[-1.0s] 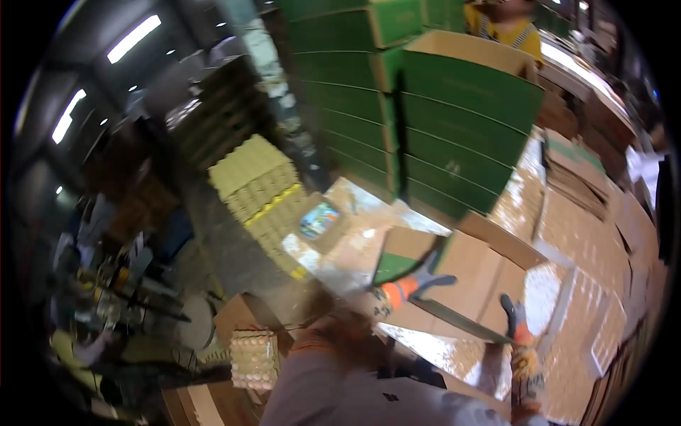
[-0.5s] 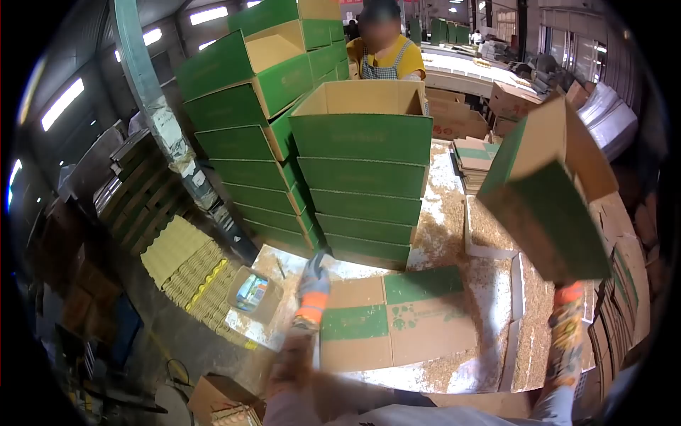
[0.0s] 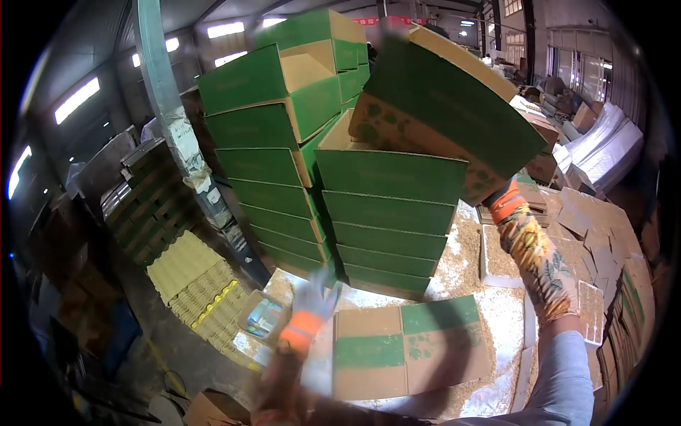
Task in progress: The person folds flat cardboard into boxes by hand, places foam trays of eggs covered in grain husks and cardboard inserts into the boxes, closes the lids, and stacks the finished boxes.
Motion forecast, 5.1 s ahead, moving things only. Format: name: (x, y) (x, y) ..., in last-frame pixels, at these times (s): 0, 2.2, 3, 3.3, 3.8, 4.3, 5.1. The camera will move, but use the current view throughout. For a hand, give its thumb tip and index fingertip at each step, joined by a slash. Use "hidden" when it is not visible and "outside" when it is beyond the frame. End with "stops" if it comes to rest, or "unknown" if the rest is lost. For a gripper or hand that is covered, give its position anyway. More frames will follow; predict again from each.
green and brown cardboard box: (442, 112) hidden (375, 119) stops
green and brown cardboard box: (406, 347) (406, 347) (460, 351) (459, 335) (436, 373) (429, 366) (464, 356)

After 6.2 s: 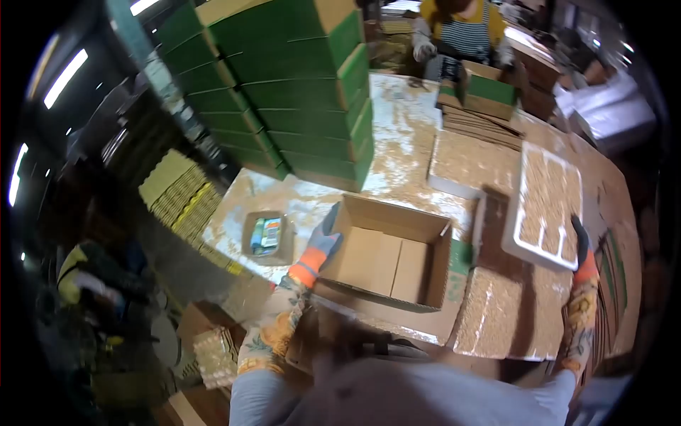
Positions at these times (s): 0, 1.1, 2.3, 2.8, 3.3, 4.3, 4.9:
green and brown cardboard box: (388, 253) (392, 261) (392, 261) (391, 260) (390, 261) (504, 21) outside
white foam tray filled with husks: (547, 206) (380, 261) (388, 267) (388, 267) hidden hidden hidden
gray cardboard insert sheet: hidden hidden (584, 220) (443, 168) (388, 257) hidden hidden
small colorful printed card: (270, 233) (270, 233) (437, 224) (416, 227) hidden hidden hidden
left hand: (343, 235)/(339, 210) (312, 226)/(314, 214) (408, 237)/(407, 199) (340, 241)/(346, 222) (335, 248)/(340, 233) (229, 42)/(214, 42) (241, 31)/(238, 35)
right hand: (575, 222)/(563, 216) (406, 270)/(415, 257) (578, 251)/(580, 251) (480, 223)/(471, 209) (459, 248)/(454, 231) (532, 74)/(513, 64) outside

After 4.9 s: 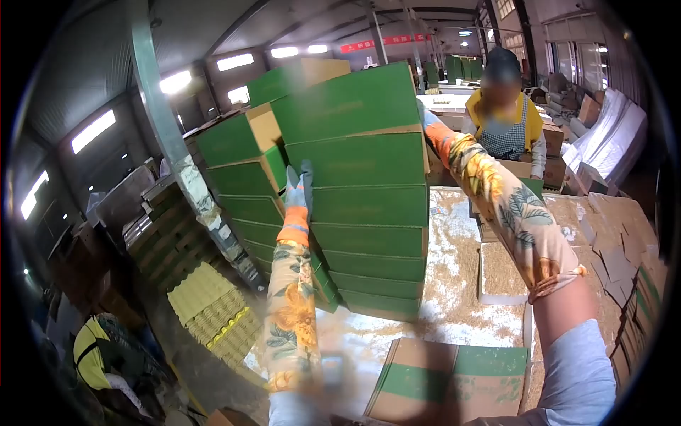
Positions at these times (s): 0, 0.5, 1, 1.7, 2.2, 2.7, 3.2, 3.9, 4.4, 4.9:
green and brown cardboard box: (449, 383) (449, 384) (451, 376) (406, 379) (420, 389) (439, 372) (450, 376) (465, 400) (486, 391) (489, 371)
white foam tray filled with husks: (550, 393) (550, 393) (550, 393) (550, 393) (550, 393) (550, 393) (540, 398) (499, 339) (498, 375) (476, 378)
left hand: (303, 163)/(293, 162) (402, 425)/(427, 397) (416, 405)/(428, 388) (435, 408)/(437, 390) (399, 381)/(389, 361) (413, 382)/(416, 371) (425, 377)/(419, 355) (439, 361)/(435, 348) (435, 351)/(436, 342) (336, 368)/(331, 360)
right hand: (416, 117)/(408, 128) (438, 425)/(444, 392) (493, 390)/(499, 377) (479, 422)/(471, 403) (483, 412)/(499, 377) (493, 417)/(513, 390) (549, 412)/(552, 413) (554, 370)/(554, 351) (542, 377)/(533, 367) (490, 388)/(498, 357)

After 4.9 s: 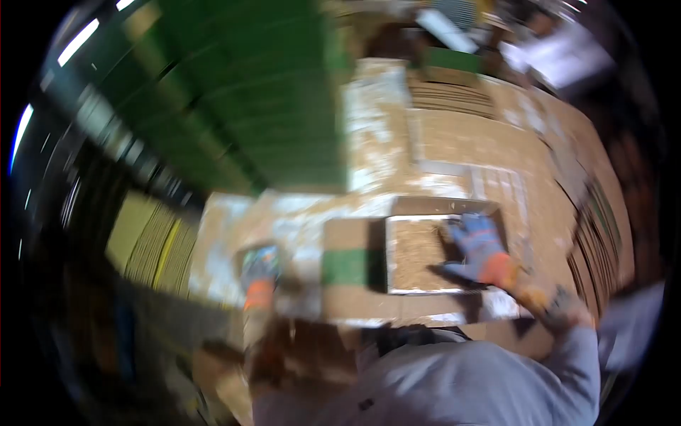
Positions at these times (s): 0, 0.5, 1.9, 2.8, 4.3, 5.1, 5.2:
green and brown cardboard box: (245, 29) (245, 29) (245, 29) (245, 29) hidden outside outside
green and brown cardboard box: (442, 247) (442, 247) (452, 241) (504, 48) hidden hidden hidden
stack of green boxes: (277, 117) (277, 117) (277, 117) (277, 117) (277, 117) (326, 112) (339, 114)
small carton of colorful cards: (263, 266) (263, 266) (263, 266) hidden (282, 278) (394, 254) (394, 254)
white foam tray filled with husks: (428, 255) (453, 241) hidden hidden hidden hidden hidden
gray cardboard insert sheet: hidden (590, 164) (449, 250) (520, 43) hidden hidden hidden
small colorful printed card: hidden hidden (289, 264) hidden (291, 274) (403, 249) (403, 249)
left hand: (272, 259)/(265, 251) (269, 258)/(255, 259) (389, 239)/(390, 224) (262, 2)/outside (260, 291)/(262, 287) (272, 159)/(259, 160) (288, 166)/(269, 169)
right hand: (447, 267)/(450, 228) (540, 161)/(547, 150) (485, 233)/(466, 218) (551, 104)/(520, 91) (366, 154)/(365, 164) (359, 116)/(353, 126) (365, 116)/(358, 126)

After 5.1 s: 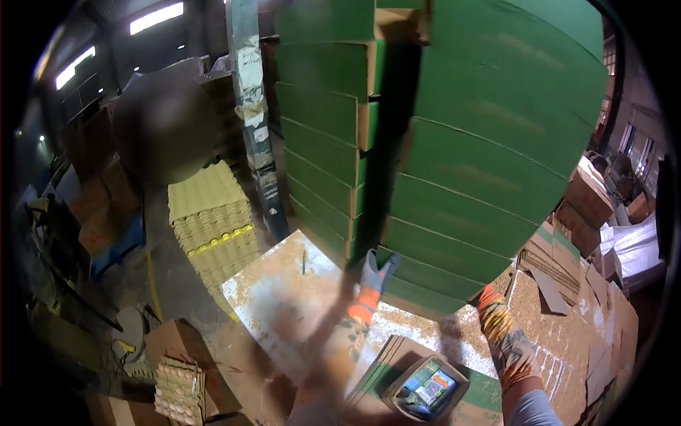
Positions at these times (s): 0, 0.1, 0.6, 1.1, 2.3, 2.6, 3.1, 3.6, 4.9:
green and brown cardboard box: (500, 117) (514, 129) (517, 143) (472, 142) (271, 156) (270, 149) stops
green and brown cardboard box: (516, 48) (540, 59) (556, 55) (523, 26) (254, 95) (258, 88) stops
green and brown cardboard box: hidden hidden hidden hidden (233, 12) outside stops
green and brown cardboard box: (442, 383) (442, 383) (442, 383) (442, 383) (442, 383) (442, 383) (442, 383) outside (461, 425)
stack of green boxes: (458, 240) (467, 249) (462, 274) (428, 303) (295, 248) stops
small carton of colorful cards: (428, 388) (428, 388) (428, 388) (428, 388) (428, 388) (422, 393) (335, 366) (298, 332) (298, 332)
small colorful printed card: (434, 388) (434, 388) (434, 388) (434, 388) (430, 394) (428, 396) (336, 362) (302, 330) (302, 330)
left hand: (395, 257)/(378, 247) (405, 275)/(383, 263) (403, 322)/(379, 311) (347, 363)/(313, 349) (270, 264)/(220, 225) (413, 416)/(408, 381) (305, 369)/(306, 366) outside/(409, 418) outside/(423, 379)
right hand: (480, 259)/(467, 263) (485, 262)/(471, 266) (506, 307)/(492, 306) (465, 317)/(451, 311) (381, 299)/(365, 301) (489, 397)/(491, 389) outside outside outside

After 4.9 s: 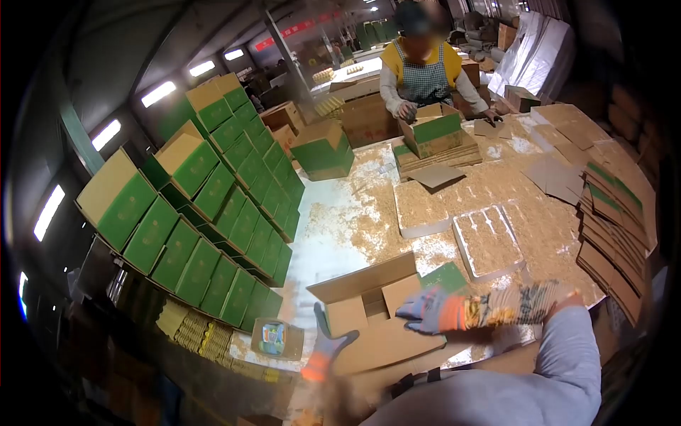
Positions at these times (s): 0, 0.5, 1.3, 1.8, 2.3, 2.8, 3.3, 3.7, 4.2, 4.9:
green and brown cardboard box: (375, 316) (382, 317) (391, 299) (389, 308) (411, 303) (412, 307) (415, 303) (415, 303) (415, 303) (410, 315)
white foam tray filled with husks: (487, 242) (487, 242) (487, 242) (476, 246) (422, 213) (410, 309) (413, 310) (413, 310) (413, 310) hidden
gray cardboard insert sheet: (555, 179) (555, 179) (555, 179) (555, 179) (555, 179) (555, 179) (555, 179) (555, 179) (553, 176) (406, 292)
small colorful printed card: (275, 337) (275, 337) (275, 337) (275, 337) (275, 337) (275, 337) (280, 331) (286, 326) (292, 320) hidden
left hand: (357, 333)/(320, 304) (337, 320)/(328, 334) (345, 293)/(331, 279) (348, 300)/(335, 283) (368, 290)/(357, 275) (360, 281)/(362, 276) (322, 296)/(319, 289) (322, 272)/(314, 263) (339, 281)/(327, 276) (360, 313)/(361, 298)
right hand: (412, 324)/(401, 309) (420, 307)/(434, 273) (472, 241)/(481, 230) (481, 230)/(488, 227) (441, 186)/(434, 185) (392, 295)/(394, 274) (419, 303)/(420, 294) (464, 225)/(466, 211) (547, 193)/(556, 186) (446, 313)/(442, 308)

